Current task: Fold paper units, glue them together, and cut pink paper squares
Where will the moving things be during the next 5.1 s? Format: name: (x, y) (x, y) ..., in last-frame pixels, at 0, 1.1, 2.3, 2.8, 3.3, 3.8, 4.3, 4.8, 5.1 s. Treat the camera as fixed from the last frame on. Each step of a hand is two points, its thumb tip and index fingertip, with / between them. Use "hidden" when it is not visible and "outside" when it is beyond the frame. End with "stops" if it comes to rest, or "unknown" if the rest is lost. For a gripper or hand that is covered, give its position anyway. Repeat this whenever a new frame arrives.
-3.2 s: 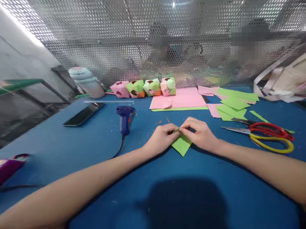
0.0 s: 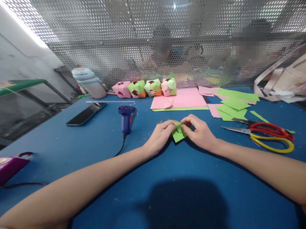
left hand: (175, 125)/(183, 127) (177, 122)/(180, 123) (176, 125)/(178, 122) (178, 123)/(182, 127) (179, 123)/(181, 130) (179, 123)/(180, 132) (180, 125)/(181, 133) (181, 128)/(184, 132) (181, 128)/(183, 132)

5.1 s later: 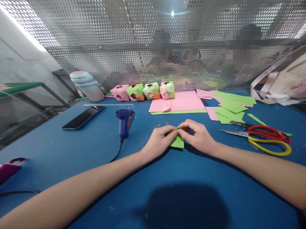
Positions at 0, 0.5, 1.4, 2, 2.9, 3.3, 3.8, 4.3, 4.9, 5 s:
green folded paper unit: (178, 140) (178, 139) (179, 139) (178, 139) (178, 140) (178, 140) (178, 138) (180, 132) (174, 135) (173, 134)
left hand: (179, 131)/(181, 135) (178, 132)/(180, 135) (178, 132)/(176, 136) (176, 129)/(180, 131) (176, 131)/(178, 130) (175, 132)/(176, 132) (174, 131)/(172, 133) (172, 128)/(169, 130) (171, 132)/(173, 130) (171, 133)/(172, 130)

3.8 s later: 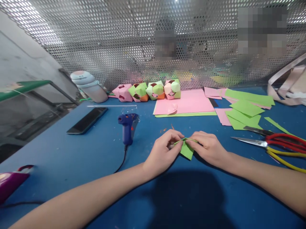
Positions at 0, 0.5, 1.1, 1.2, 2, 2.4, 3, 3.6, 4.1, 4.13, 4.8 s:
green folded paper unit: (186, 148) (188, 141) (181, 143) (180, 143) (180, 147) (174, 134) (175, 127) (178, 123) stops
pink paper square: (223, 116) (223, 116) (223, 116) (223, 116) (223, 116) (223, 116) (224, 115) (222, 111) (231, 110) (232, 110) (195, 145)
left hand: (181, 141)/(180, 144) (180, 139)/(177, 141) (178, 142)/(180, 139) (178, 142)/(179, 139) (178, 146)/(180, 145) (172, 134)/(175, 130) (172, 121)/(171, 117) (171, 116)/(169, 116) (168, 124)/(167, 120) (169, 125)/(169, 121) (187, 145)/(187, 147)
right hand: (188, 142)/(189, 148) (184, 147)/(187, 145) (186, 145)/(185, 144) (186, 146)/(185, 144) (185, 146)/(188, 148) (187, 142)/(184, 143) (232, 125)/(225, 125) (229, 116)/(227, 119) (235, 106)/(239, 110) (235, 106)/(239, 110) (191, 173)/(186, 166)

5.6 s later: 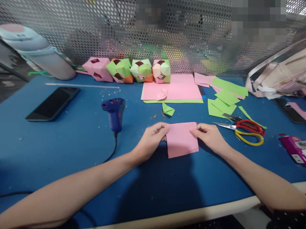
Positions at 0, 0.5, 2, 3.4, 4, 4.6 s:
pink paper square: (182, 139) (185, 133) (178, 152) (182, 139) stops
left hand: (171, 127)/(173, 129) (167, 135)/(173, 132) (169, 135)/(174, 140) (168, 130)/(169, 132) stops
right hand: (191, 131)/(194, 136) (193, 146)/(185, 146) (185, 158)/(177, 157) (189, 145)/(185, 146) (190, 147)/(185, 147) (189, 149)/(185, 148)

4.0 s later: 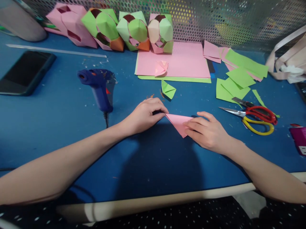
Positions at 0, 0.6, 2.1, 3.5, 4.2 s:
pink paper square: (182, 124) (182, 124) (184, 124) (189, 121) (186, 124)
left hand: (167, 112)/(168, 115) (165, 111)/(168, 115) (179, 134)/(175, 130) (191, 156)/(194, 125) (179, 133)/(176, 122)
right hand: (191, 133)/(185, 132) (190, 135)/(185, 133) (191, 139)/(187, 136) (191, 143)/(186, 136) (194, 141)/(184, 134)

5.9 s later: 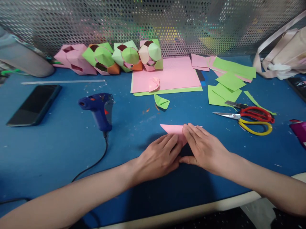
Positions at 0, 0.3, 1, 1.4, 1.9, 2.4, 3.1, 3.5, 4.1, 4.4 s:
pink paper square: (180, 132) (180, 132) (181, 135) (181, 134) (182, 141) (185, 140) (183, 142) (181, 142) stops
left hand: (180, 157)/(185, 141) (184, 152)/(184, 133) (177, 144)/(175, 126) (170, 135)/(168, 115) (170, 135)/(169, 113) (165, 135)/(173, 119) (165, 132)/(175, 123) (164, 129)/(172, 124) (165, 130)/(170, 133) (163, 131)/(169, 134)
right hand: (179, 161)/(183, 130) (180, 154)/(184, 129) (191, 133)/(185, 129) (193, 128)/(192, 135) (188, 133)/(187, 124) (194, 130)/(190, 133) (195, 134)/(185, 137) (187, 142)/(181, 143) (188, 144)/(185, 144) (188, 145)/(185, 145)

